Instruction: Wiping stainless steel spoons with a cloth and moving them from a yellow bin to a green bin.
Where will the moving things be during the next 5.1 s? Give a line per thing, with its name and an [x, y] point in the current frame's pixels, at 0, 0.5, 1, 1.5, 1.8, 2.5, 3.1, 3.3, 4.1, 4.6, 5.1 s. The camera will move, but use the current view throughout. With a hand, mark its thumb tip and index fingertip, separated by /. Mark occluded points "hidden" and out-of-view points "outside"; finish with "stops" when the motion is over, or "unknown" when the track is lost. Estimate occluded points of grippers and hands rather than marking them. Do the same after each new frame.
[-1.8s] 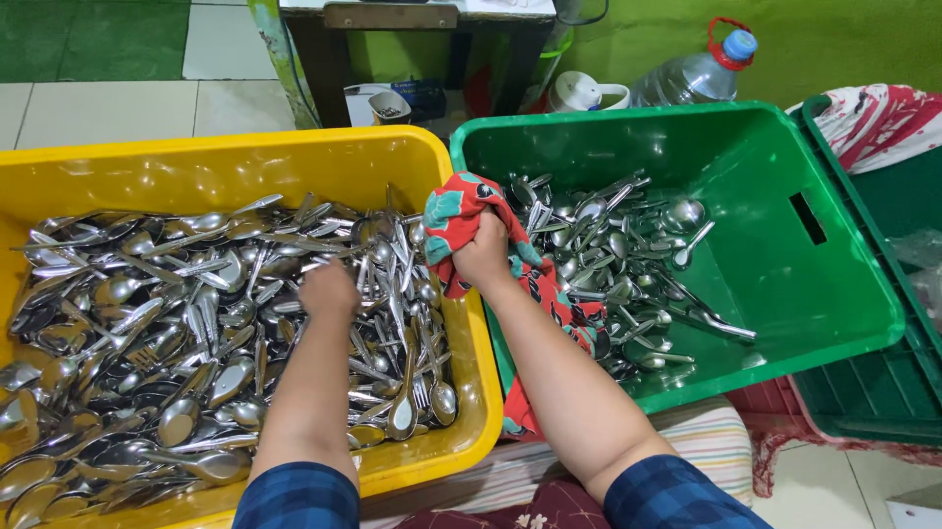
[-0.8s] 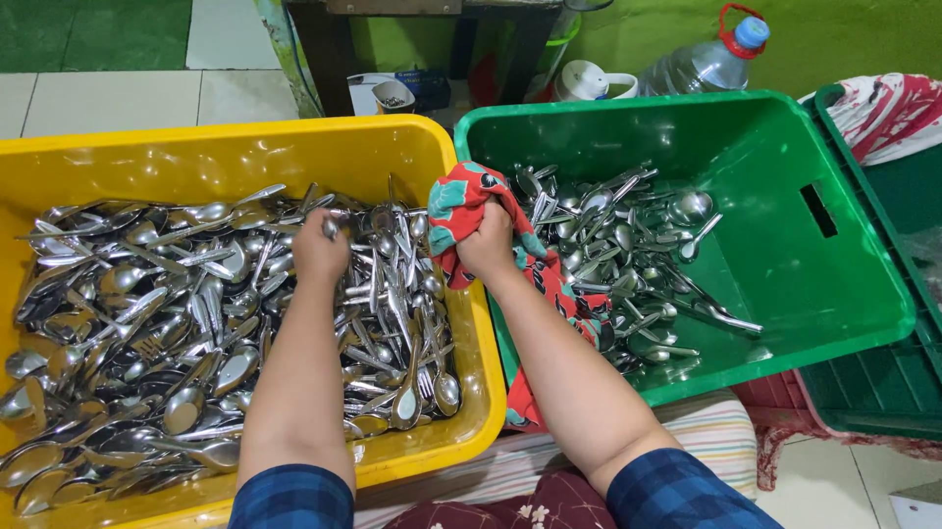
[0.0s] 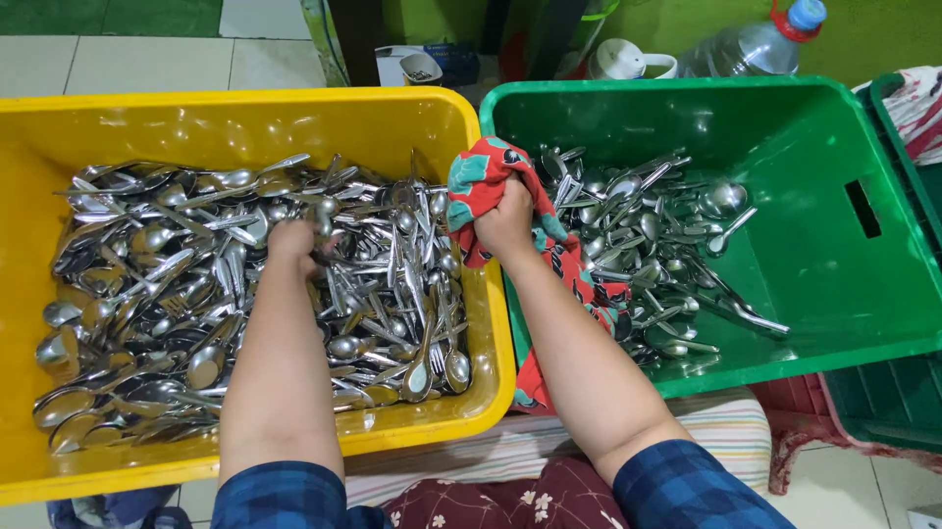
left hand: [315, 221]/[312, 217] [321, 252]/[307, 244] [342, 288]/[339, 281] [324, 207]/[296, 209] [323, 263]/[311, 265] [319, 261]/[308, 262] [315, 254]/[304, 251] [321, 245]/[304, 238] [361, 268]/[357, 261] [425, 273]/[438, 262] [419, 263]/[427, 255]

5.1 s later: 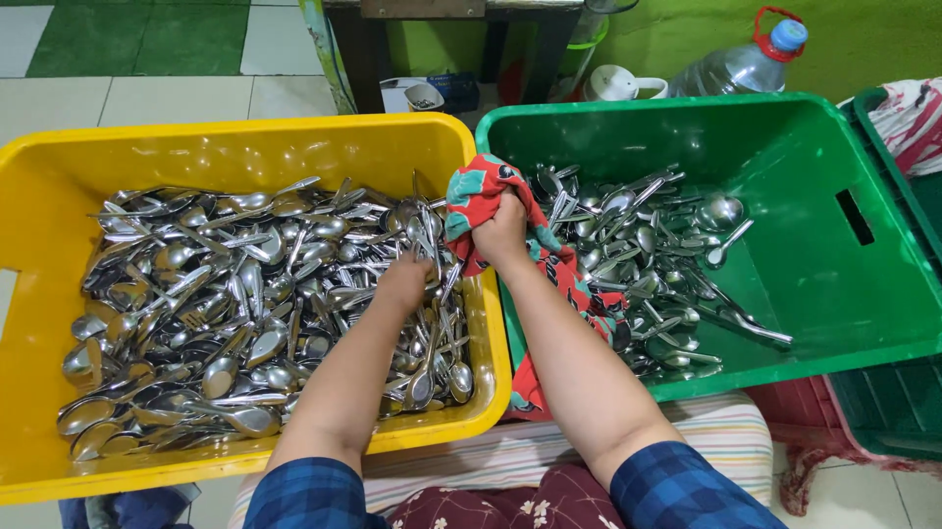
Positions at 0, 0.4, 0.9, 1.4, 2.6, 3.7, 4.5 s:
red and teal floral cloth: [509, 225] [509, 226] [509, 227] [510, 229] [495, 267] [484, 250] [507, 232]
bunch of steel spoons: hidden hidden hidden hidden [372, 240] [351, 212] [424, 244]
left hand: [421, 278]/[429, 270] [424, 290]/[435, 280] [424, 291]/[434, 282] [413, 292]/[424, 285] [364, 204]/[366, 196] [356, 197]/[365, 198] [436, 227]/[442, 223]
right hand: [465, 195]/[475, 173] [464, 193]/[472, 172] [464, 194]/[470, 175] [462, 196]/[469, 175] [417, 285]/[405, 243] [438, 252]/[428, 229] [509, 182]/[498, 168]

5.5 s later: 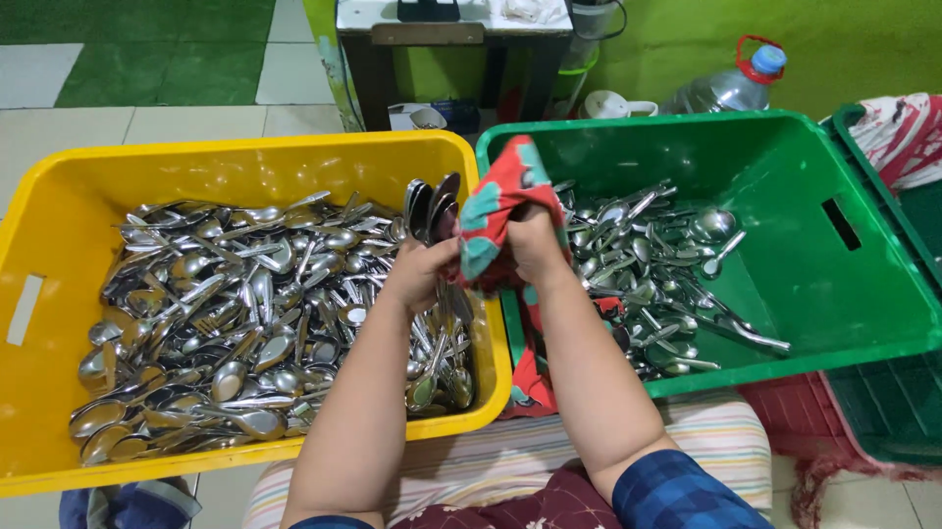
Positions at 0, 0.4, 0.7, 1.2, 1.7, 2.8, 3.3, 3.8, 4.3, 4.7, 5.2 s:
red and teal floral cloth: [508, 217] [489, 255] [494, 248] [491, 241] [492, 266] [503, 247] [510, 231] [490, 226] [469, 238] [491, 249] [518, 241]
bunch of steel spoons: [436, 235] [446, 303] [443, 299] [442, 271] [435, 317] [450, 316] [405, 231] [418, 241] [380, 230] [409, 237] [416, 240]
left hand: [459, 241]/[461, 232] [479, 270]/[484, 271] [457, 273]/[474, 278] [441, 265]/[455, 289] [450, 292]/[456, 303] [472, 287]/[475, 283] [425, 246]/[432, 249] [455, 262]/[446, 251] [423, 247]/[409, 242] [452, 271]/[441, 255] [472, 292]/[452, 259]
right hand: [491, 213]/[492, 190] [450, 255]/[443, 215] [462, 233]/[455, 206] [462, 240]/[470, 195] [440, 271]/[439, 233] [470, 222]/[471, 198] [519, 186]/[508, 181] [461, 237]/[456, 219] [466, 236]/[441, 221] [445, 253]/[457, 210] [508, 197]/[492, 176]

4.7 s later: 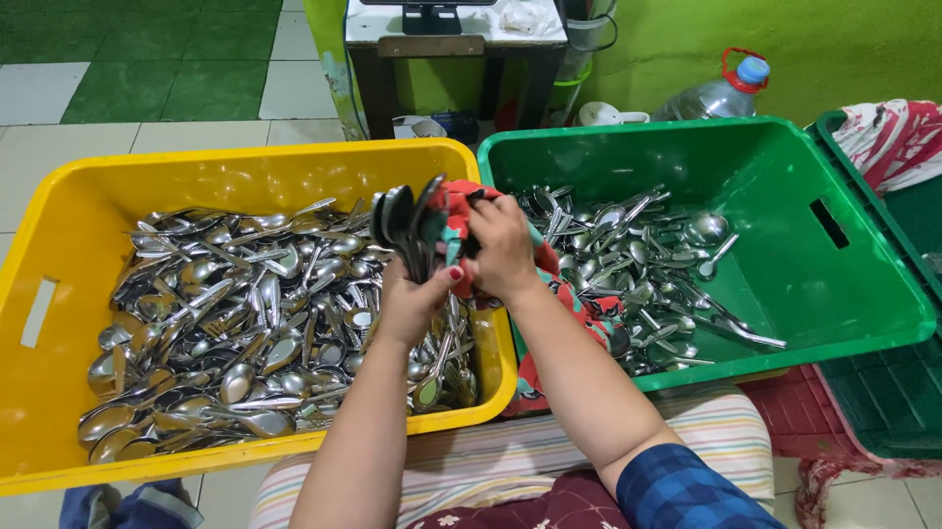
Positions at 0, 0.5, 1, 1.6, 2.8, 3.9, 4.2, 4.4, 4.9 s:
red and teal floral cloth: [493, 250] [519, 240] [512, 251] [490, 236] [493, 246] [495, 237] [483, 255] [497, 237] [486, 241]
bunch of steel spoons: [412, 238] [419, 241] [454, 246] [390, 229] [440, 239] [406, 234] [407, 236] [400, 231] [391, 230]
left hand: [455, 271]/[444, 256] [475, 292]/[455, 260] [494, 306]/[474, 276] [427, 254]/[423, 255] [446, 265]/[453, 278] [449, 266]/[436, 257] [447, 260]/[431, 252] [452, 260]/[429, 253] [427, 253]/[430, 239]
right hand: [447, 254]/[459, 212] [509, 198]/[494, 178] [491, 197]/[459, 194] [475, 220]/[451, 204] [466, 235]/[464, 210] [527, 187]/[506, 183] [460, 236]/[445, 224] [510, 200]/[469, 198] [493, 204]/[492, 193]

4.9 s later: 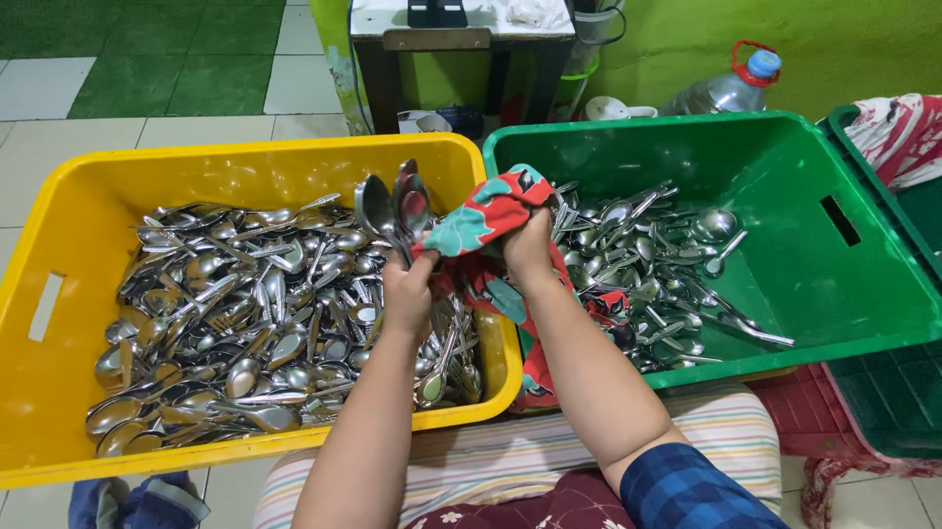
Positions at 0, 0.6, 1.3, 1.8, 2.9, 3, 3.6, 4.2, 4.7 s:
red and teal floral cloth: [493, 235] [507, 225] [494, 229] [475, 245] [468, 279] [469, 277] [479, 300] [547, 222] [485, 240]
bunch of steel spoons: [399, 223] [418, 225] [395, 227] [355, 229] [349, 229] [348, 225] [374, 226] [375, 225] [367, 221]
left hand: [434, 247]/[437, 233] [451, 259]/[448, 244] [433, 252]/[432, 237] [395, 241]/[396, 227] [389, 235]/[389, 227] [392, 236]/[392, 229] [418, 246]/[413, 251] [415, 235]/[409, 245] [407, 240]/[406, 237]
right hand: [501, 198]/[500, 187] [506, 200]/[495, 188] [483, 217]/[486, 201] [498, 203]/[508, 220] [463, 264]/[474, 273] [471, 254]/[463, 263] [472, 317]/[447, 290] [550, 188]/[535, 173] [459, 252]/[461, 238]

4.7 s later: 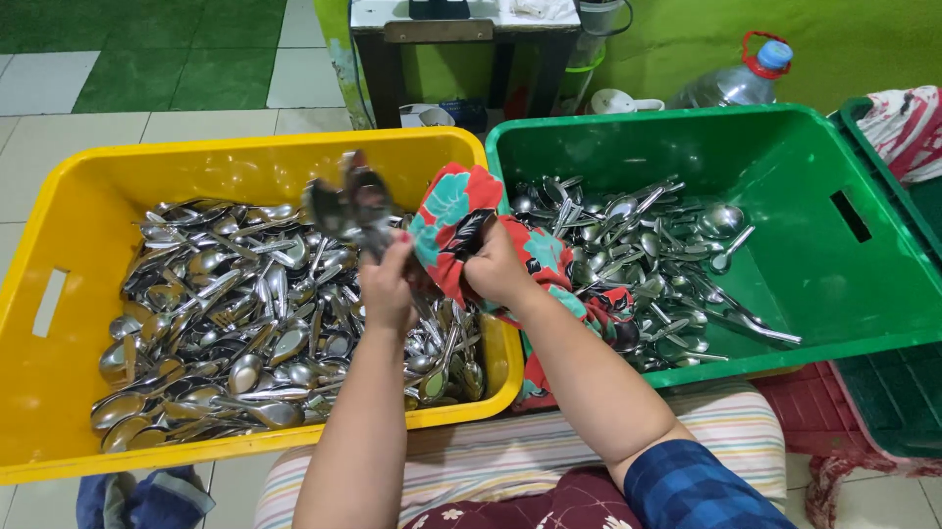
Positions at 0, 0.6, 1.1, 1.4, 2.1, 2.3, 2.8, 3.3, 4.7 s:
red and teal floral cloth: [483, 238] [496, 246] [484, 265] [474, 268] [515, 238] [495, 248] [524, 223] [568, 218] [461, 256]
bunch of steel spoons: [364, 220] [395, 224] [306, 235] [375, 218] [418, 230] [367, 223] [402, 218] [401, 221] [295, 239]
left hand: [404, 239]/[403, 236] [435, 245]/[428, 234] [374, 237]/[368, 241] [406, 235]/[411, 235] [466, 271]/[451, 249] [420, 239]/[411, 237] [429, 239]/[434, 232] [443, 249]/[438, 227] [342, 230]/[345, 222]
right hand: [457, 250]/[459, 236] [476, 209]/[468, 180] [501, 222]/[475, 206] [455, 232]/[427, 221] [515, 191]/[464, 183] [535, 180]/[476, 173] [649, 176]/[590, 128] [659, 184]/[668, 166] [516, 281]/[508, 275]

